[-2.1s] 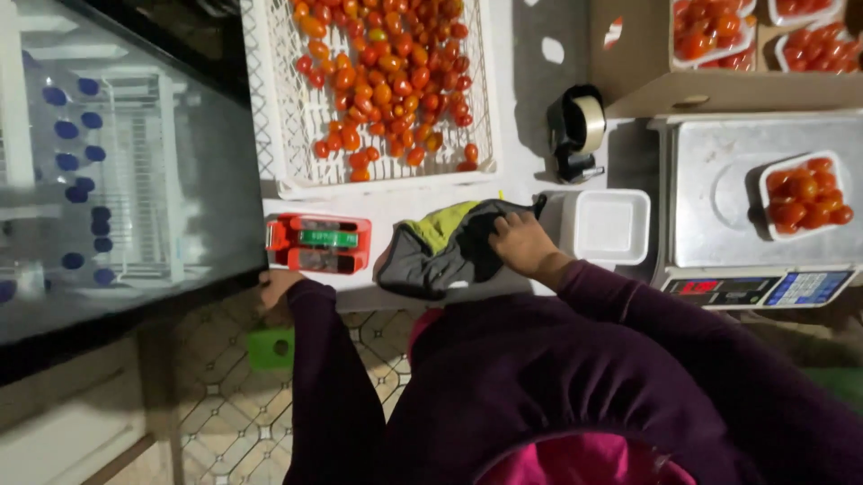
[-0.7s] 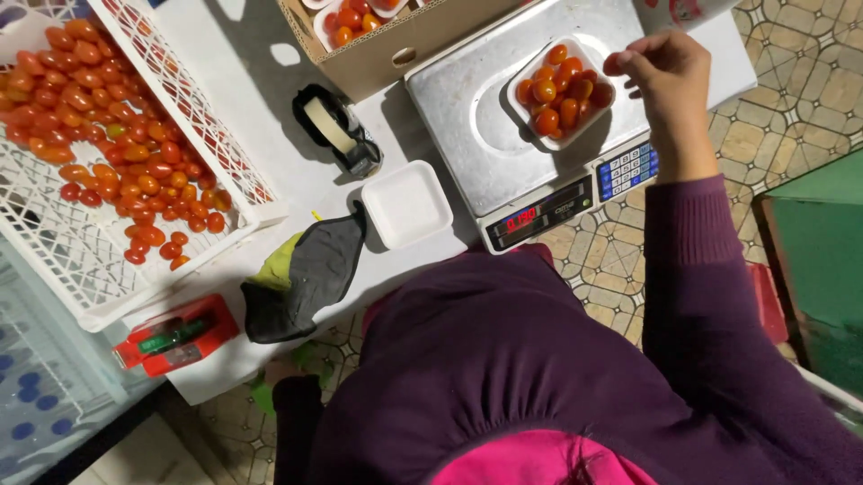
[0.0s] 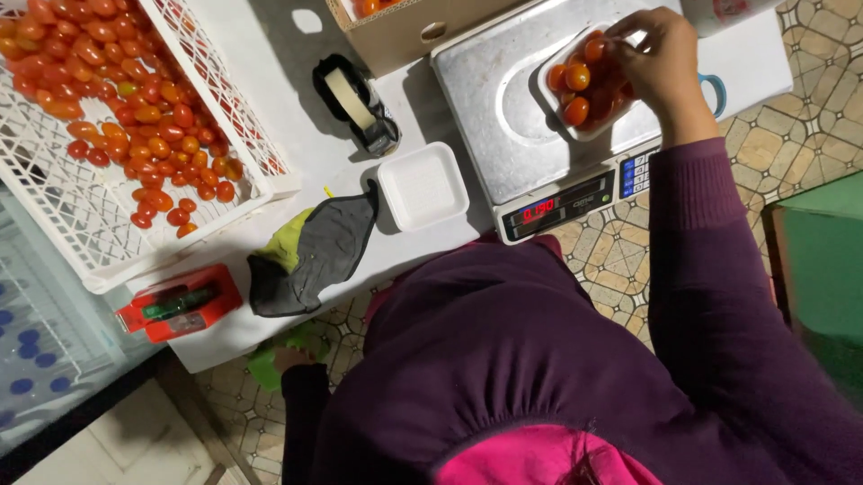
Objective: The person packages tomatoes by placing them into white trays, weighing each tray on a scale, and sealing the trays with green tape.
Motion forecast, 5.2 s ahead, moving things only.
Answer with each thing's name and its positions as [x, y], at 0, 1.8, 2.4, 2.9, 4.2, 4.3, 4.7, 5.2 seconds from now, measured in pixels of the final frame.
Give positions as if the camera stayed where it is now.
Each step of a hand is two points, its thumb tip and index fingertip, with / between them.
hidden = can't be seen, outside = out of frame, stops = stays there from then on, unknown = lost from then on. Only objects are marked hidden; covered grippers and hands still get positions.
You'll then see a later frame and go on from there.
Bliss plastic wrap roll: [728, 11] hidden hidden hidden outside outside outside [714, 152]
stack of empty white trays: [423, 187] [423, 187] [406, 206] [381, 214] [326, 236] stops
gray and lime green cloth: [310, 253] [287, 274] [270, 286] [264, 301] stops
red dispenser with green tape: [182, 303] [182, 303] [182, 303] [172, 318] stops
left hand: [313, 346]/[292, 343] [285, 308]/[264, 299] [290, 279]/[278, 272] [208, 315]/[125, 360] [354, 253]/[340, 238] [457, 208]/[453, 188] [569, 136]/[589, 140] [559, 139]/[562, 139]
right hand: [613, 43]/[608, 36] [615, 151]/[615, 136] [424, 218]/[407, 167] [373, 234]/[395, 196] outside outside outside [795, 133]/[787, 112]

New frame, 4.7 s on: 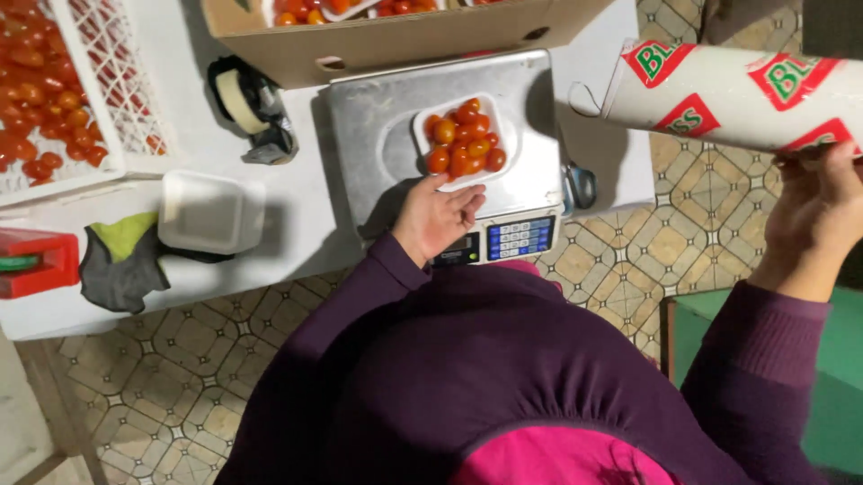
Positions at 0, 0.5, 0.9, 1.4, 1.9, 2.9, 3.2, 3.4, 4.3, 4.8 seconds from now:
Bliss plastic wrap roll: [735, 97] [537, 219] [465, 217] [460, 217] [463, 216] [465, 220] [457, 219] [453, 217] [464, 217] [465, 237]
left hand: [448, 176]/[473, 186] [425, 175]/[438, 177] [463, 262]/[454, 189] [455, 257]/[449, 192] [455, 256]/[449, 195] [455, 259]/[452, 194] [466, 252]/[451, 192] [469, 212]/[467, 188] [451, 210]/[439, 202] [488, 263]/[489, 227]
right hand: [832, 142]/[835, 119] [618, 220]/[615, 201] [522, 226]/[535, 209] [515, 219]/[523, 196] [523, 195]/[526, 191] [525, 205]/[524, 187] [515, 195]/[519, 193] [515, 190]/[511, 194] [556, 169]/[552, 175] [533, 200]/[531, 204]

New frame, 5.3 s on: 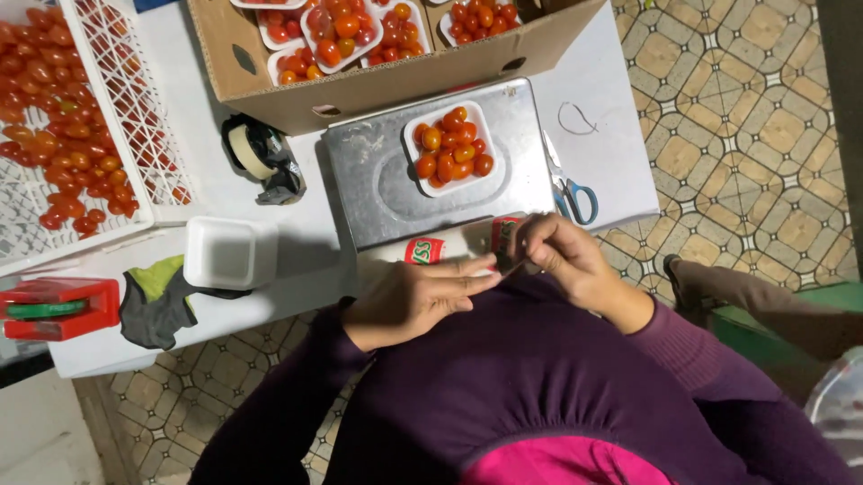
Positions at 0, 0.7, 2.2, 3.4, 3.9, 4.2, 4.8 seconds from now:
white tray filled with cherry tomatoes: [450, 148] [450, 148] [452, 153] [472, 240] stops
Bliss plastic wrap roll: [445, 256] [457, 257] [464, 258] [467, 293] stops
left hand: [474, 303]/[499, 282] [490, 318]/[498, 232] [499, 304]/[537, 275] [483, 194]/[504, 187] [463, 165]/[478, 162] [464, 170]/[477, 167] [466, 180]/[446, 199]
right hand: [531, 252]/[527, 258] [554, 264]/[548, 271] [491, 120]/[482, 112] [510, 195]/[495, 186] [519, 179]/[499, 165] [525, 161]/[526, 165] [529, 114]/[521, 130]

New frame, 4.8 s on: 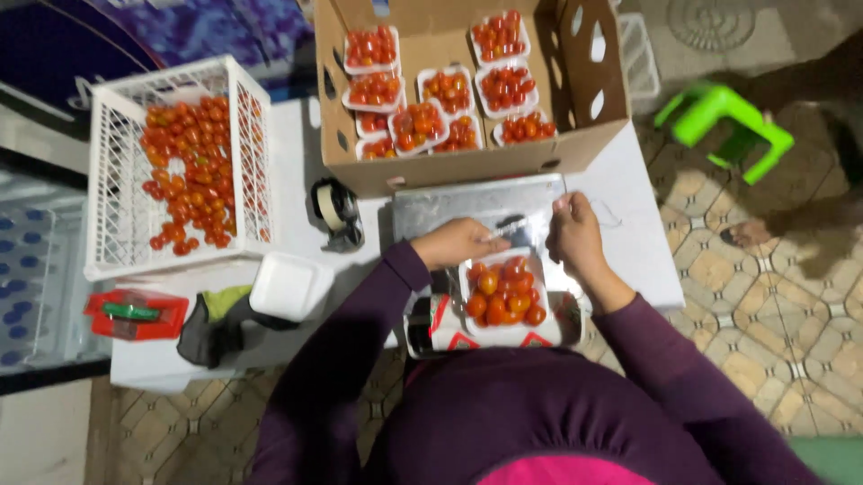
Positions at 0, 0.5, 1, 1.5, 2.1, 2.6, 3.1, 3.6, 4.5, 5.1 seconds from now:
white tray filled with cherry tomatoes: [503, 292] [499, 296] [503, 298] [508, 313] [511, 315] [511, 309] [506, 299] [501, 275] [510, 287] [508, 309]
left hand: [504, 243]/[485, 259] [496, 249]/[492, 260] [478, 245]/[476, 260] [490, 269]/[484, 278] [484, 282]/[502, 275] [477, 276]/[505, 267] [463, 256]/[495, 264] [455, 226]/[487, 239] [473, 240]/[498, 255] [472, 275]/[475, 280]
right hand: [562, 197]/[554, 209] [533, 236]/[532, 237] [540, 227]/[536, 239] [536, 270]/[525, 267] [549, 278]/[537, 286] [547, 268]/[536, 276] [563, 252]/[557, 257] [555, 240]/[552, 234] [592, 243]/[524, 264] [520, 250]/[509, 276]

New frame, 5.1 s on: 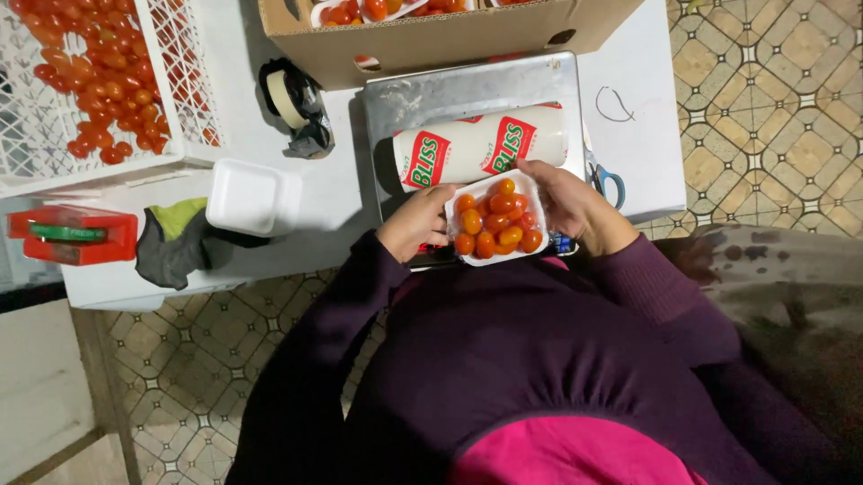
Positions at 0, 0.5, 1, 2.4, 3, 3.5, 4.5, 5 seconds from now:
white tray filled with cherry tomatoes: [498, 218] [498, 220] [495, 222] [474, 204] [455, 190] [431, 185] [479, 219] [481, 225]
blue-handled scissors: [601, 176] [601, 176] [601, 176] [585, 156] [544, 134] [487, 106] [607, 147] [607, 147]
left hand: [458, 181]/[460, 186] [449, 182]/[451, 189] [460, 171]/[476, 183] [463, 145]/[474, 172] [453, 135]/[469, 161] [437, 129]/[459, 149] [449, 170]/[485, 167] [451, 183]/[485, 171]
right hand: [515, 150]/[500, 180] [513, 158]/[504, 184] [515, 168]/[508, 185] [580, 174]/[574, 143] [529, 150]/[513, 134] [454, 141]/[449, 124] [569, 144]/[564, 128] [509, 172]/[507, 181]

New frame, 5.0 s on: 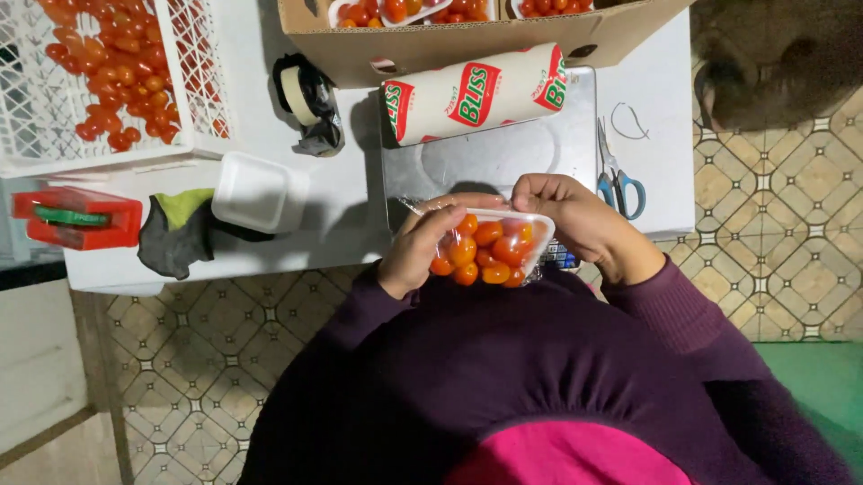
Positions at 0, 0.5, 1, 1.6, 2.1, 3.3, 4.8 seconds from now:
white tray filled with cherry tomatoes: [488, 248] [507, 259] [521, 252] [506, 204] [523, 234] [503, 252] [511, 265]
left hand: [461, 209]/[495, 198] [466, 216]/[494, 197] [477, 210]/[515, 190] [442, 168]/[485, 164] [470, 192]/[515, 192] [476, 206]/[517, 207] [486, 217]/[495, 223]
right hand: [519, 196]/[516, 205] [579, 186]/[578, 189] [548, 194]/[545, 201] [565, 195]/[542, 181] [831, 177]/[854, 164] [534, 208]/[532, 216] [517, 203]/[516, 215]

